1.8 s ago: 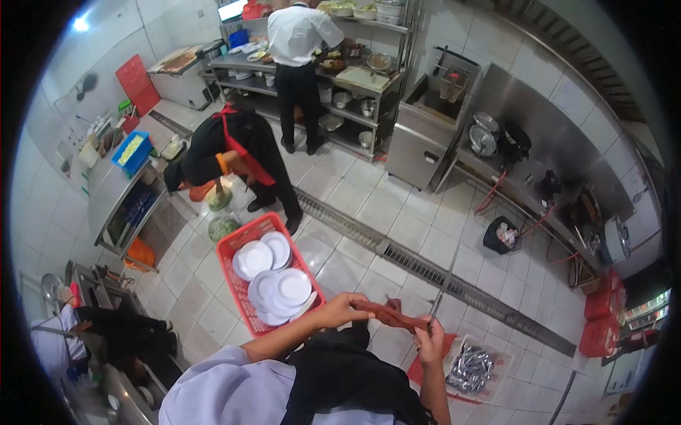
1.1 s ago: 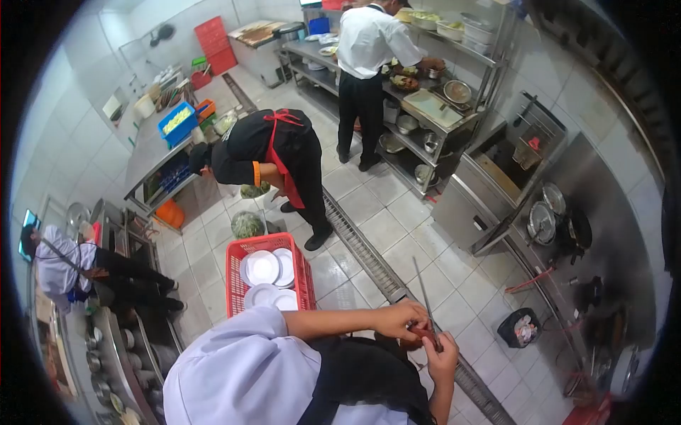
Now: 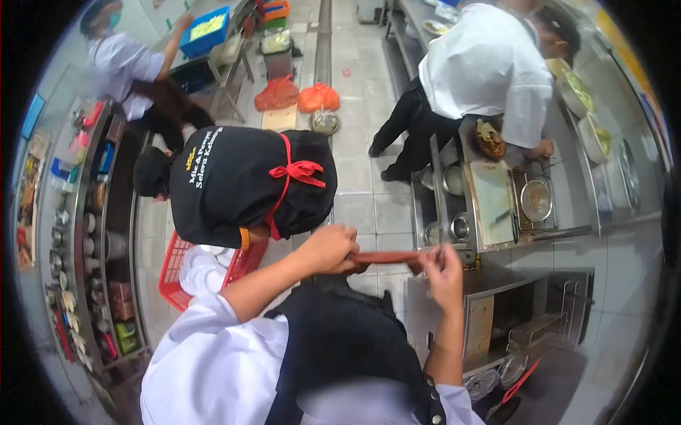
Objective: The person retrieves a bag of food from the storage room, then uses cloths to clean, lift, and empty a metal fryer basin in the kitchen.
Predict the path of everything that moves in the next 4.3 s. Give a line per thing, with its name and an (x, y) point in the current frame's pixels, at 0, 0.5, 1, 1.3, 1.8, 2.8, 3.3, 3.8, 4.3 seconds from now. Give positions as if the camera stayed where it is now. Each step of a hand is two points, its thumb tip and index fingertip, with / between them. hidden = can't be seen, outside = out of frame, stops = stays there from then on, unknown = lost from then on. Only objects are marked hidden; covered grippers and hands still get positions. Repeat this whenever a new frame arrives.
long metal rod: (438, 212) (444, 77) (309, 73) (282, 68) (277, 24) (280, 16) (280, 14) outside outside
reddish-brown cloth: (387, 258) (396, 125) (344, 76) (312, 67) (302, 37) outside (283, 20) outside outside
left hand: (354, 264)/(349, 254) (354, 133)/(361, 138) (359, 86)/(351, 86) (321, 70)/(316, 71) (290, 33)/(289, 32) outside (276, 19)/(278, 21) (284, 1)/(279, 1) outside
right hand: (425, 255)/(431, 256) (436, 108)/(434, 111) (360, 75)/(347, 72) (326, 58)/(315, 60) (306, 34)/(301, 32) outside (292, 15)/(293, 19) outside outside

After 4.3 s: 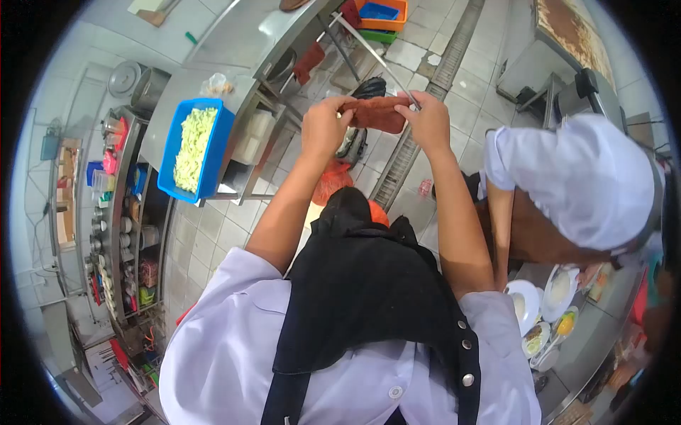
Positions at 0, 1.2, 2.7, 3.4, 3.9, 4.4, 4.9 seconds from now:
long metal rod: (377, 58) (328, 60) (422, 169) (411, 295) (367, 364) (340, 409) (309, 410)
reddish-brown cloth: (377, 114) (337, 128) (447, 157) (432, 254) (374, 363) (346, 388) (304, 403)
left hand: (352, 111)/(352, 102) (322, 126)/(319, 128) (457, 152)/(447, 173) (432, 256)/(426, 265) (384, 345)/(376, 348) (359, 382)/(361, 382) (310, 405)/(313, 404)
right hand: (401, 107)/(404, 94) (348, 54)/(351, 54) (443, 145)/(439, 142) (421, 262)/(416, 257) (378, 348)/(365, 353) (337, 393)/(328, 392) (295, 397)/(294, 399)

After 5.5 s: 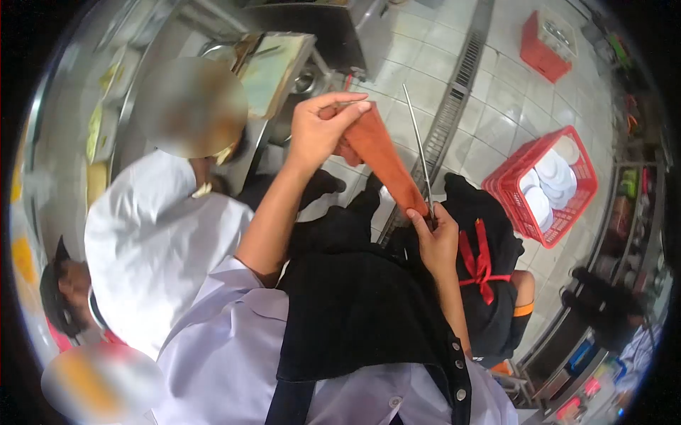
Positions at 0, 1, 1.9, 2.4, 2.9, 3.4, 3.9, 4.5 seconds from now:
long metal rod: (419, 151) (548, 100) outside hidden hidden hidden hidden hidden
reddish-brown cloth: (383, 157) (486, 84) outside hidden hidden hidden hidden hidden
left hand: (362, 105)/(365, 103) (459, 87)/(452, 95) outside (583, 12)/(583, 11) unknown
right hand: (411, 211)/(417, 214) (526, 113)/(526, 115) outside/(543, 2) (593, 16)/(592, 17) unknown

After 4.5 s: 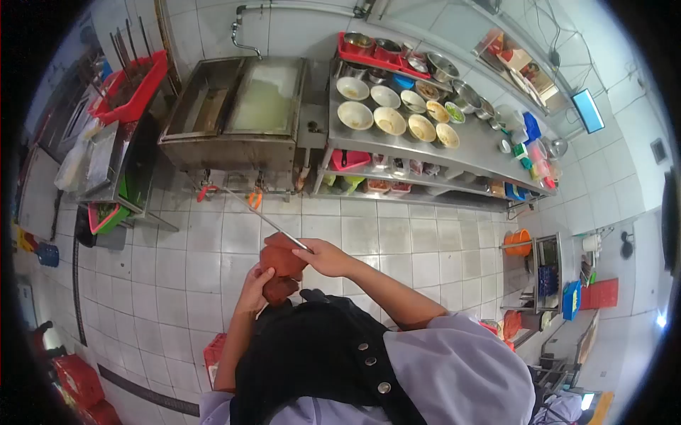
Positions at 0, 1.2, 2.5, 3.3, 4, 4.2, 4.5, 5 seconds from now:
long metal rod: (268, 221) (229, 184) (129, 143) (88, 175) (188, 152) (190, 151) (192, 149) (214, 159)
reddish-brown cloth: (282, 255) (262, 216) (159, 170) (117, 161) stops
reddish-brown cloth: (279, 289) hidden (150, 222) (89, 186) (133, 172) stops
left hand: (273, 267)/(276, 260) (235, 223)/(229, 219) (143, 223)/(147, 222) (89, 181)/(93, 180) (130, 165)/(135, 170) (130, 163)/(135, 167) (134, 170)/(139, 174) (131, 165)/(134, 170)
right hand: (295, 251)/(290, 251) (258, 206)/(261, 196) (140, 152)/(147, 150) (93, 177)/(97, 178) (182, 172)/(189, 163) (185, 166)/(191, 160) (189, 162)/(195, 157) (210, 173)/(210, 188)

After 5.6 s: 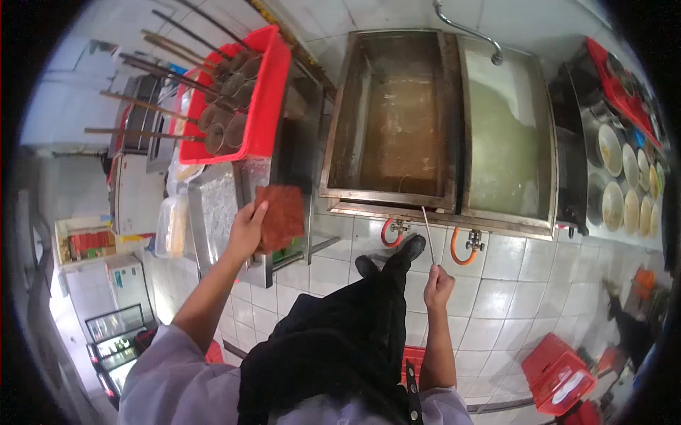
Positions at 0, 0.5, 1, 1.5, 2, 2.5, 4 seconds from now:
long metal rod: (429, 238) (435, 238) (435, 236) (442, 242) (576, 209) hidden hidden
reddish-brown cloth: (254, 236) (254, 236) (254, 236) (254, 236) (254, 236) (254, 236) (434, 55)
reddish-brown cloth: (279, 217) (311, 126) (331, 133) (332, 134) (336, 138) stops
left hand: (265, 204)/(272, 210) (317, 107)/(306, 116) (333, 127)/(312, 127) (341, 127)/(326, 131) (343, 130)/(331, 131) (346, 136)/(331, 137) (338, 134)/(327, 138)
right hand: (434, 265)/(431, 279) (441, 267)/(440, 285) (446, 265)/(448, 284) (457, 276)/(452, 286) (585, 244)/(585, 232) (260, 260)/(264, 249) (426, 57)/(434, 56)

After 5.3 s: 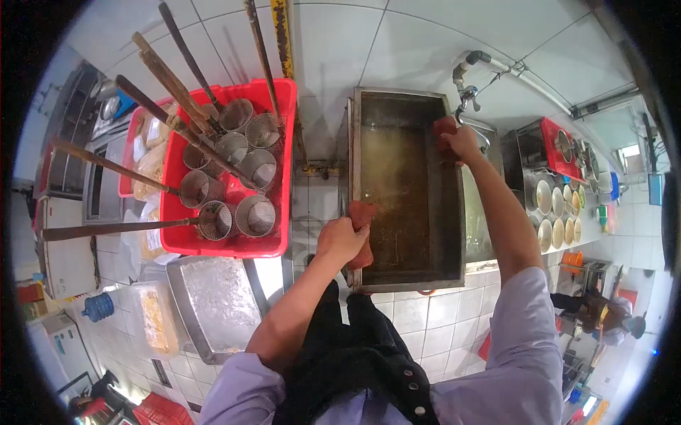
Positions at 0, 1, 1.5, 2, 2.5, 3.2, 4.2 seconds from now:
reddish-brown cloth: (445, 135) (493, 129) (543, 279) (515, 416) outside outside (445, 411)
reddish-brown cloth: (361, 232) (363, 304) outside outside outside (512, 415) (486, 417)
rectangular metal fryer basin: (406, 189) (428, 230) (451, 364) outside outside (486, 413) (468, 408)
left hand: (367, 229)/(349, 231) (376, 298)/(349, 296) outside/(390, 422) outside outside (511, 416)/(514, 409) (486, 418)/(490, 414)
right hand: (440, 135)/(454, 137) (497, 123)/(492, 127) (549, 290)/(545, 285) (517, 424)/(516, 422) outside outside (447, 415)/(444, 412)

